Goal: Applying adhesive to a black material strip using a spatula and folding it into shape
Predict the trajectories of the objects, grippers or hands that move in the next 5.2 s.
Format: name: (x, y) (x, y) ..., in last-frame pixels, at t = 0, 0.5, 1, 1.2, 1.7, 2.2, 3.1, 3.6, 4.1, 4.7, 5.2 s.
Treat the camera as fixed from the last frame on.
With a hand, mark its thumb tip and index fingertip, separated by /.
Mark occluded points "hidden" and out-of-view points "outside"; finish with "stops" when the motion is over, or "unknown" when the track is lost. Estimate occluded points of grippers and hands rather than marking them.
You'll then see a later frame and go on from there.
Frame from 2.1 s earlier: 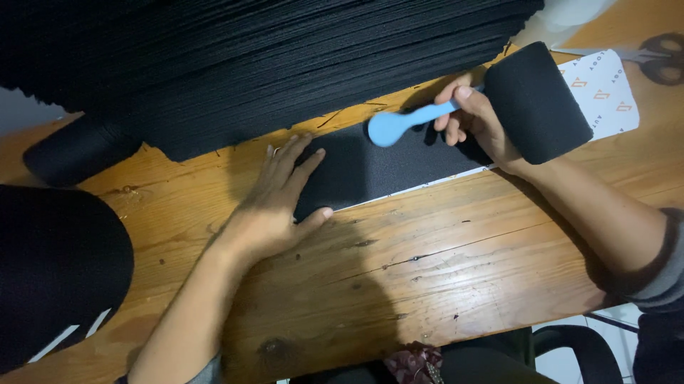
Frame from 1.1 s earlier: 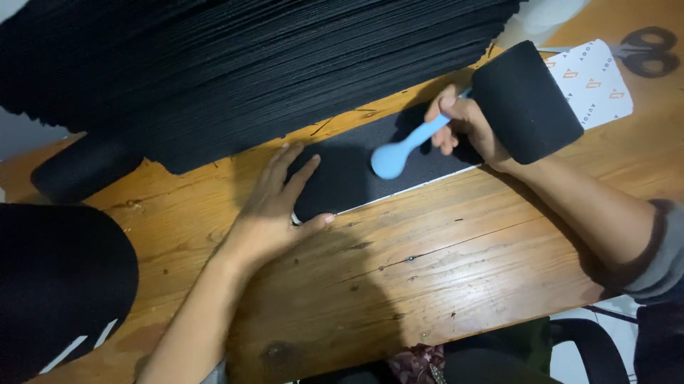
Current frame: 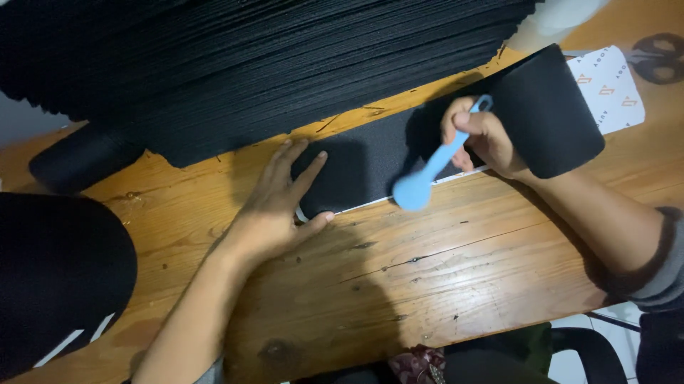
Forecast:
light blue round-headed brush: (439, 161) (424, 144) (415, 112) (418, 141) (418, 109) (417, 122) (417, 119) (455, 189) (434, 189) (414, 116) (420, 154)
black fabric strip: (431, 139) (435, 162) (437, 153) (434, 163) (437, 153) (438, 154) (439, 153) (432, 143) (422, 143) (435, 158) (428, 170)
right hand: (455, 115)/(447, 141) (450, 107)/(437, 131) (461, 91)/(441, 102) (451, 103)/(435, 124) (461, 86)/(440, 95) (457, 92)/(438, 110) (456, 91)/(438, 105) (459, 149)/(455, 172) (443, 157)/(435, 172) (446, 103)/(429, 105) (447, 127)/(433, 141)

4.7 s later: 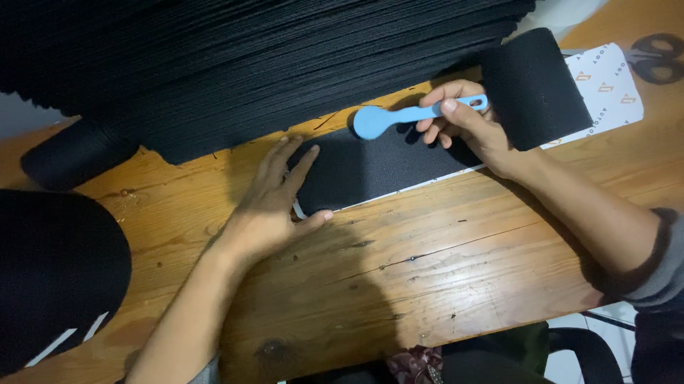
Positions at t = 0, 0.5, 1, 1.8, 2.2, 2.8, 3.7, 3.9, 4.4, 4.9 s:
light blue round-headed brush: (411, 114) (417, 152) (412, 141) (420, 160) (412, 119) (407, 134) (404, 127) (409, 167) (409, 143) (405, 115)
black fabric strip: (433, 157) (426, 168) (432, 167) (415, 137) (436, 160) (439, 166) (438, 164) (447, 170) (441, 168) (439, 161)
left hand: (329, 216)/(316, 149) (330, 215)/(317, 149) (331, 216)/(317, 154) (329, 217)/(323, 155) (330, 218)/(324, 159) (330, 219)/(326, 160) (334, 218)/(334, 161) (333, 215)/(332, 160) (333, 215)/(324, 162) (333, 214)/(326, 162)
right hand: (444, 102)/(427, 103) (445, 125)/(430, 140) (440, 114)/(423, 130) (438, 133)/(426, 148) (441, 104)/(422, 109) (441, 119)/(423, 125) (434, 112)/(415, 118) (428, 140)/(416, 155) (435, 118)/(421, 132) (438, 104)/(417, 105)

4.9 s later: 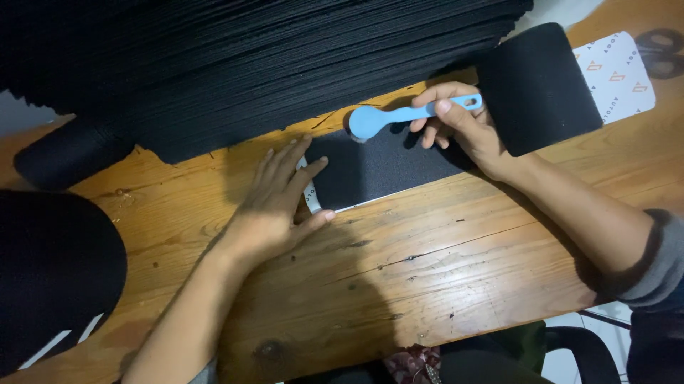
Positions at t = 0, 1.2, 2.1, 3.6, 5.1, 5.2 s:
light blue round-headed brush: (404, 114) (400, 128) (400, 153) (387, 137) (383, 121) (384, 124)
right hand: (438, 103)/(416, 104) (432, 118)/(412, 119) (426, 129)/(412, 142) (419, 129)/(397, 129) (410, 102)/(395, 109) (412, 103)/(395, 109)

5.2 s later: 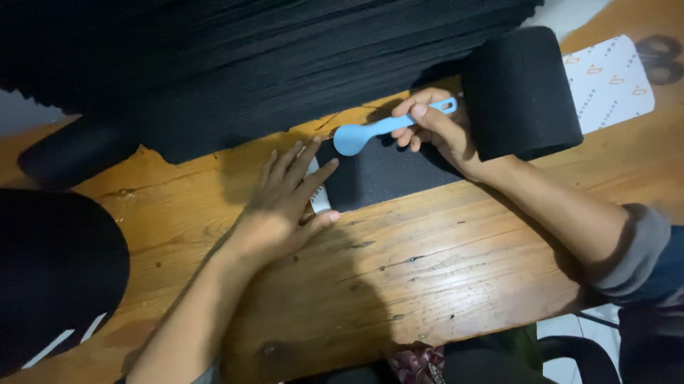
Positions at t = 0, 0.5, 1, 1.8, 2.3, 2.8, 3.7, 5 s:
light blue round-headed brush: (386, 126) (383, 142) (374, 146) (372, 160) (371, 158) (374, 142) (371, 155) (373, 161)
black fabric strip: (438, 164) (436, 167) (432, 171) (431, 176) (429, 175) (433, 169) (432, 175) (432, 175)
left hand: (336, 214)/(335, 162) (335, 213)/(332, 162) (340, 216)/(321, 140) stops
right hand: (414, 106)/(397, 112) (406, 126)/(390, 130) (402, 139)/(384, 140) (401, 148)/(384, 150) (398, 146)/(379, 152) (401, 130)/(381, 131) (398, 146)/(378, 145) (400, 144)/(384, 150)

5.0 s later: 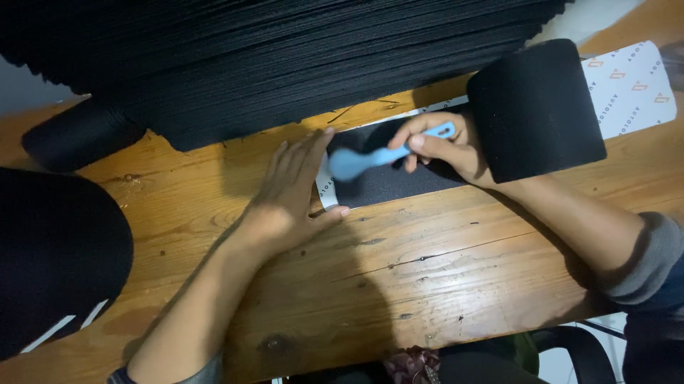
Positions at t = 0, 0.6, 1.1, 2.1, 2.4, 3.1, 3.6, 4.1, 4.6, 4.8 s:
light blue round-headed brush: (382, 157) (379, 179) (381, 173) (400, 152) (403, 133) (421, 147) (394, 140) (405, 170) (413, 147) (411, 149)
black fabric strip: (440, 173) (439, 184) (440, 180) (445, 168) (445, 167) (449, 163) (439, 167) (439, 171) (418, 159) (408, 159)
white card with orange logos: (628, 91) (628, 91) (628, 91) (628, 91) (628, 91) (640, 84) (616, 92) (608, 101) (577, 109) (388, 116)
left hand: (347, 215)/(332, 133) (346, 215)/(331, 132) (346, 215)/(332, 135) (345, 216)/(337, 143) (346, 212)/(343, 152) (346, 211)/(345, 153) (334, 212)/(331, 154) (330, 208)/(330, 166) (291, 211)/(297, 159) (273, 215)/(272, 161)
right hand: (410, 140)/(393, 146) (404, 165)/(386, 168) (406, 156)/(390, 163) (424, 126)/(412, 140) (431, 110)/(414, 121) (440, 113)/(429, 131) (426, 112)/(410, 126) (418, 130)/(406, 149) (439, 98)/(419, 117) (445, 89)/(431, 107)

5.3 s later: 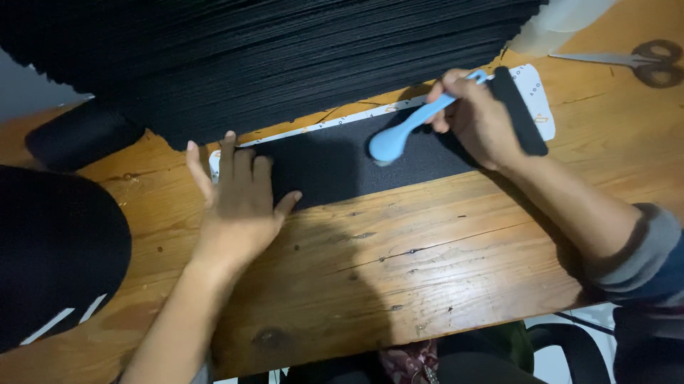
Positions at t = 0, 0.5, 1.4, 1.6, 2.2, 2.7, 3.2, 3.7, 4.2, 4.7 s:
light blue round-headed brush: (419, 116) (489, 107) (556, 141) stops
black fabric strip: (408, 155) (392, 148) (390, 148) (388, 148) (387, 148) (389, 146) (393, 167) (402, 146) (396, 106) (376, 141)
left hand: (299, 194)/(261, 166) (294, 196)/(288, 151) (287, 196)/(282, 151) (282, 199)/(276, 151) (278, 198)/(272, 151) (268, 211)/(263, 157) (269, 223)/(269, 167) (253, 221)/(262, 174) (213, 158)/(201, 158) (201, 151)/(187, 150)
right hand: (447, 78)/(432, 99) (495, 52)/(496, 91) (500, 123)/(525, 71) (506, 118)/(522, 65) (508, 110)/(536, 43) (522, 107)/(521, 77) (534, 131)/(524, 147) (573, 67)/(547, 93) (615, 38)/(589, 44) (573, 89)/(560, 95)

